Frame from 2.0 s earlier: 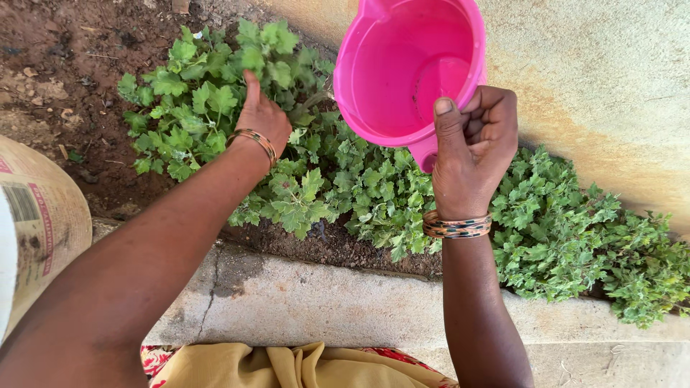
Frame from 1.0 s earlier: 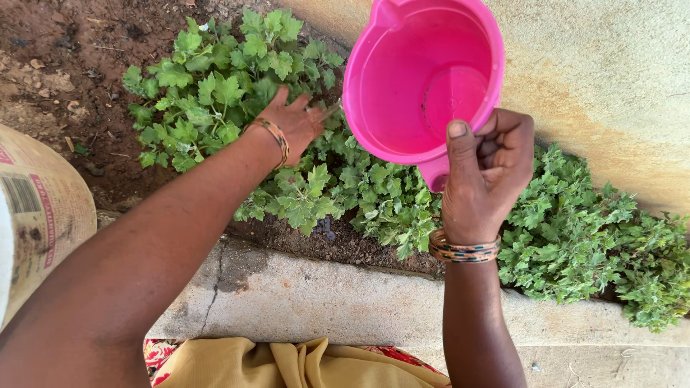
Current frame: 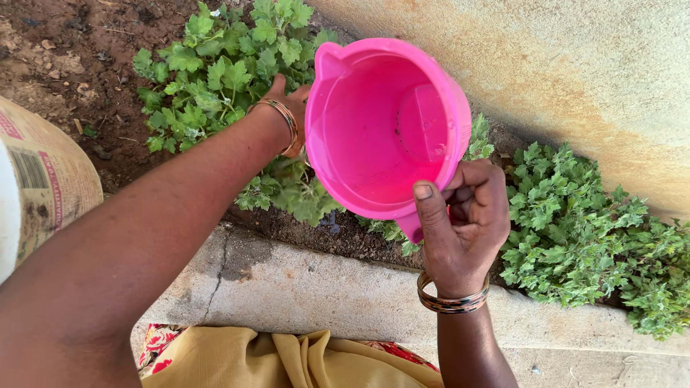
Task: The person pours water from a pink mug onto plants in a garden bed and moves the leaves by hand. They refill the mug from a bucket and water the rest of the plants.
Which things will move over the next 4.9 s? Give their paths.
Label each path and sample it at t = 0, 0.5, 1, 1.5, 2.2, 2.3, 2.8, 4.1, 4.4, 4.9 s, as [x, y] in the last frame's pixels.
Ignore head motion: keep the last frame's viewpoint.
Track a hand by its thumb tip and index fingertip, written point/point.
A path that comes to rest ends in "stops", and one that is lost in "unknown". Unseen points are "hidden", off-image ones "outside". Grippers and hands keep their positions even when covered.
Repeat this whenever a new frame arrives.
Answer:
pink plastic mug: [386, 129] [381, 134] [387, 147] [375, 149] [367, 152] [367, 152] [363, 153] [380, 147] [384, 145] [397, 141]
left hand: [287, 159]/[329, 127] [274, 181]/[326, 132] [250, 184]/[256, 156] [268, 169]/[279, 172] [255, 184]/[263, 168] [252, 179]/[273, 166] [266, 187]/[270, 167] [276, 175]/[281, 170] [292, 179]/[289, 171] [327, 176]/[346, 163]
right hand: [425, 183]/[448, 182] [423, 189]/[445, 185] [426, 195]/[448, 193] [412, 196]/[431, 195] [401, 202]/[424, 201] [402, 202]/[424, 201] [398, 201]/[422, 200] [416, 192]/[437, 195] [419, 193]/[442, 194] [430, 189]/[453, 192]

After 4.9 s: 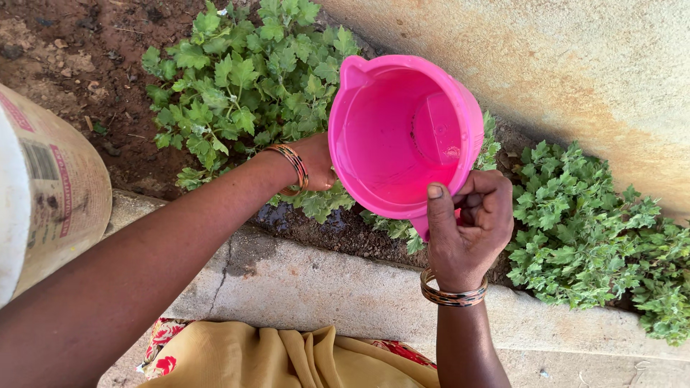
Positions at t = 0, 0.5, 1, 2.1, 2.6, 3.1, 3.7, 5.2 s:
pink plastic mug: [404, 137] [411, 135] [418, 133] [436, 133] [444, 137] [440, 135] [437, 130] [428, 103]
left hand: [333, 173]/[352, 160] [318, 219]/[332, 166] [320, 169]/[317, 160] [306, 155]/[319, 150] [301, 185]/[307, 129] [294, 193]/[301, 129] [301, 179]/[315, 140] [270, 191]/[294, 126]
right hand: [438, 185]/[461, 188] [437, 183]/[459, 187] [436, 178]/[458, 186] [446, 178]/[467, 187] [445, 179]/[471, 189] [446, 180]/[471, 189] [431, 183]/[460, 186] [406, 179]/[437, 177]

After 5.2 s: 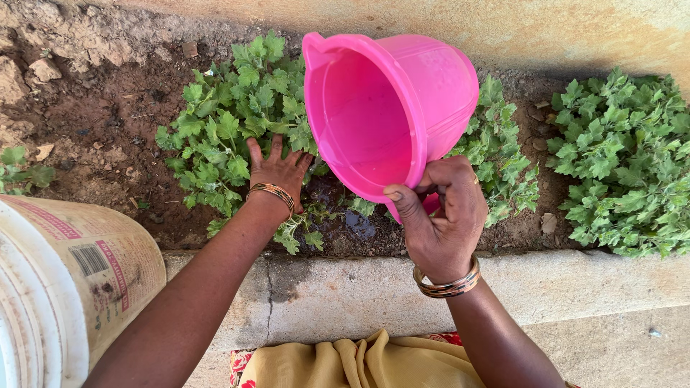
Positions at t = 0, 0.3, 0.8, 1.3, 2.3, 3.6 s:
pink plastic mug: [388, 113] [385, 106] [399, 99] [394, 95] [413, 97] outside
left hand: [300, 218]/[308, 153] [301, 218]/[310, 152] [297, 218]/[305, 154] [295, 220]/[304, 153] [304, 211]/[301, 163] [83, 126]/[4, 72]
right hand: [386, 193]/[421, 181] [379, 188]/[412, 179] [385, 186]/[419, 176] [381, 196]/[418, 182] [449, 160]/[471, 153] [493, 143]/[504, 142]

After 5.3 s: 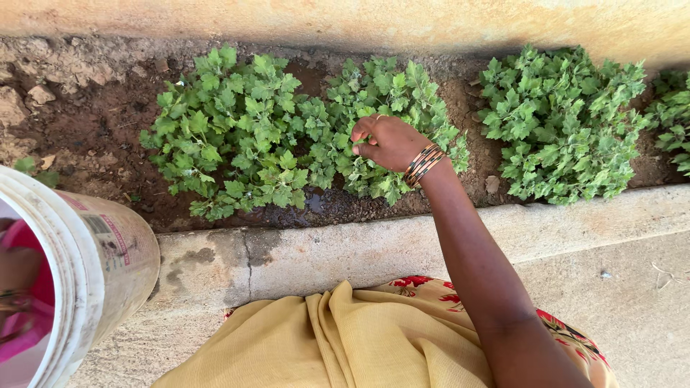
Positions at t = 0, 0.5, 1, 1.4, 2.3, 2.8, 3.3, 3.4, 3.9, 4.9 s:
pink plastic mug: [24, 291] [33, 234] [53, 115] [425, 73] [491, 201] [511, 230] [509, 220] stops
right hand: [354, 151]/[359, 142] [371, 139]/[375, 129] [388, 84]/[346, 64] [447, 94]/[456, 62] [516, 222]/[526, 198] [539, 246]/[550, 232] [408, 206]/[397, 208] [393, 208]/[375, 210] [387, 184]/[385, 182] [340, 201]/[337, 188]

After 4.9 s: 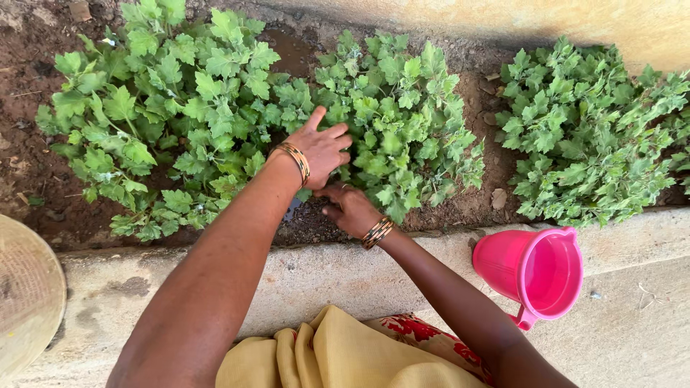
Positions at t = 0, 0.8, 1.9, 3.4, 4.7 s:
left hand: [321, 175]/[341, 161] [302, 169]/[335, 159] [297, 164]/[335, 155] [300, 149]/[332, 151] [299, 153]/[333, 152]
right hand: [325, 212]/[322, 196] [326, 213]/[318, 201] [337, 191]/[330, 189] [323, 218]/[318, 211] [297, 210]/[291, 199]

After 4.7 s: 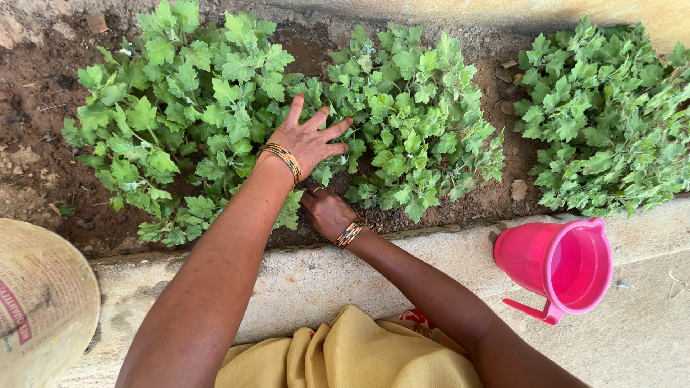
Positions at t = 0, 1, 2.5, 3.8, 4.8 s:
small clump of soil and plant debris: hidden hidden hidden [338, 232] [367, 267]
left hand: [311, 152]/[345, 150] [304, 154]/[346, 151] [214, 137]/[271, 134] [219, 113]/[264, 112] [225, 128]/[270, 112]
right hand: [311, 209]/[304, 198] [267, 236]/[272, 224] [330, 188]/[338, 186] [331, 231]/[328, 226] [377, 221]/[362, 215]

